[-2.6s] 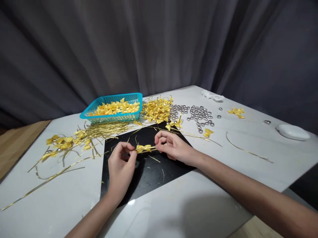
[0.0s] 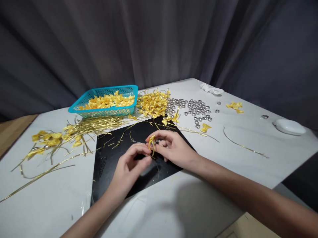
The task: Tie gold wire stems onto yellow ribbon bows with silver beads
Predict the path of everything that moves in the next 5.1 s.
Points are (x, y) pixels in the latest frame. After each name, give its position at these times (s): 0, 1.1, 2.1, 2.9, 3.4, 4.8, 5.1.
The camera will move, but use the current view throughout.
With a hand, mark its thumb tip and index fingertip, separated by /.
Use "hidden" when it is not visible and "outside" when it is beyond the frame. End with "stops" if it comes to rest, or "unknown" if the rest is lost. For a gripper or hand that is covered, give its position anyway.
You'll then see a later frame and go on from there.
yellow ribbon bow with silver bead and gold wire: (152, 144) (145, 151) (145, 147) (145, 143) (147, 147) (144, 148) (143, 148)
left hand: (150, 156)/(150, 154) (139, 149)/(136, 148) (142, 146)/(144, 151) (148, 152)/(145, 153) (135, 150)/(130, 143) (141, 146)/(141, 152) (140, 145)/(141, 150)
right hand: (148, 147)/(146, 143) (146, 151)/(145, 147) (144, 154)/(150, 151) (145, 148)/(150, 140) (142, 157)/(151, 145) (141, 152)/(148, 156) (147, 146)/(147, 147)

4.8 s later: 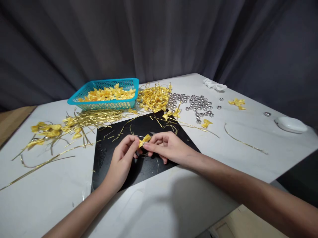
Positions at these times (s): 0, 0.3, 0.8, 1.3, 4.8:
right hand: (141, 145)/(148, 150) (147, 139)/(147, 140) (150, 136)/(150, 139) (142, 146)/(146, 151) unknown

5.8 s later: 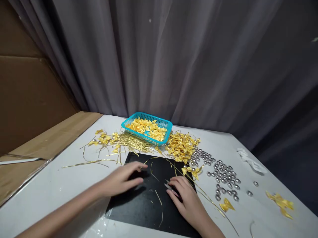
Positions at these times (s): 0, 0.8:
left hand: (142, 179)/(147, 167) (152, 171)/(150, 172)

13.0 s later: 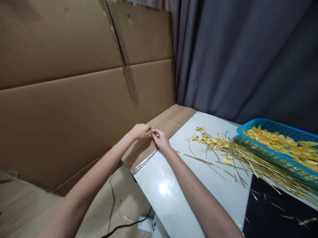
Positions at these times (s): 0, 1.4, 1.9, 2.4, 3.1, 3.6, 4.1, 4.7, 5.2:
thin gold wire strand: hidden hidden hidden hidden hidden hidden hidden (129, 146) (138, 147)

